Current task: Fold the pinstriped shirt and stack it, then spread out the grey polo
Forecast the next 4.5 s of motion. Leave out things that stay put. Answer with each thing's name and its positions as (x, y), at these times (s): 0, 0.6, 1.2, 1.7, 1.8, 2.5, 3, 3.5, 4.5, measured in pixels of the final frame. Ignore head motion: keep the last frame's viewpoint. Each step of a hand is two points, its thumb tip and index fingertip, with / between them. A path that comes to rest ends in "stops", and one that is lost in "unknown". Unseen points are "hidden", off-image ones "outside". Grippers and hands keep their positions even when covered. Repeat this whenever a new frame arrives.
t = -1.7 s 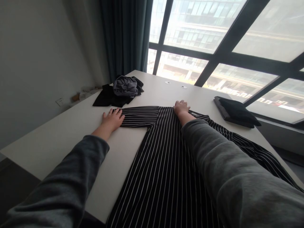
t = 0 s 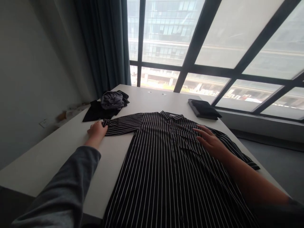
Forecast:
black pinstriped shirt: (169, 153) (257, 185) (261, 190) (213, 170) (208, 168) (192, 156) (192, 156) (173, 147) (165, 144)
left hand: (107, 125)/(104, 124) (133, 103)/(129, 98) (170, 118)/(164, 116) unknown
right hand: (197, 137)/(191, 129) (279, 213)/(266, 194) (280, 210)/(270, 196) (270, 207)/(261, 194) (266, 204)/(258, 192) (264, 201)/(257, 189) (239, 181)/(237, 171) (228, 136)/(223, 138) (220, 145)/(219, 139)

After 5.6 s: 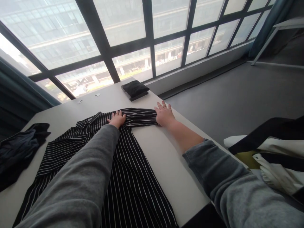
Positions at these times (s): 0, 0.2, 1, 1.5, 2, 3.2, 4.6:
right hand: (157, 115)/(155, 108) (153, 117)/(155, 113) (150, 118)/(151, 109) (154, 118)/(158, 111) (154, 118)/(158, 110) (153, 119)/(159, 110) (160, 114)/(165, 110)

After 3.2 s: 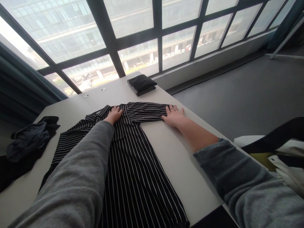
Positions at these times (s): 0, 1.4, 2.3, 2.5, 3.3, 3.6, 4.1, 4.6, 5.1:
black pinstriped shirt: (102, 152) (102, 157) (104, 160) (104, 160) (98, 166) (98, 166) (102, 160) (105, 157) (105, 156)
left hand: (122, 110)/(118, 107) (33, 188)/(43, 175) (25, 203)/(32, 192) (25, 203)/(32, 192) (25, 204)/(33, 192) (25, 204)/(33, 192) (24, 206)/(33, 192) (25, 205)/(33, 191) (27, 204)/(33, 190)
right hand: (161, 115)/(167, 106) (168, 109)/(173, 105) (168, 105)/(171, 99) (167, 105)/(171, 97) (125, 100)/(124, 92) (97, 111)/(96, 102) (83, 138)/(82, 128) (83, 150)/(87, 140) (81, 150)/(86, 141)

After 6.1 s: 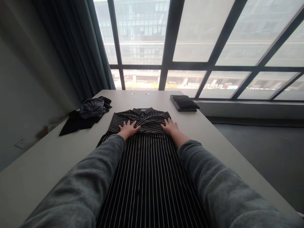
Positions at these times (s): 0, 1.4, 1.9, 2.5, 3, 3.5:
black pinstriped shirt: (142, 146) (143, 137) (143, 139) (145, 141) stops
left hand: (140, 126)/(135, 121) (104, 168)/(107, 154) (86, 189)/(90, 182) (81, 195)/(84, 192) (107, 224)/(111, 223) outside
right hand: (161, 124)/(166, 119) (179, 162)/(172, 148) (200, 192)/(192, 184) (212, 196)/(203, 189) (201, 219)/(198, 214) outside

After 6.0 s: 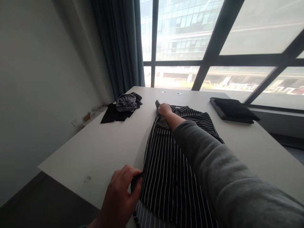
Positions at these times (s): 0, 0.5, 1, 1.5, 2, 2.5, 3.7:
left hand: (137, 178)/(141, 176) (161, 207)/(170, 207) (163, 194)/(171, 181) (159, 202)/(159, 204) (158, 204)/(157, 205) (167, 199)/(172, 181) outside

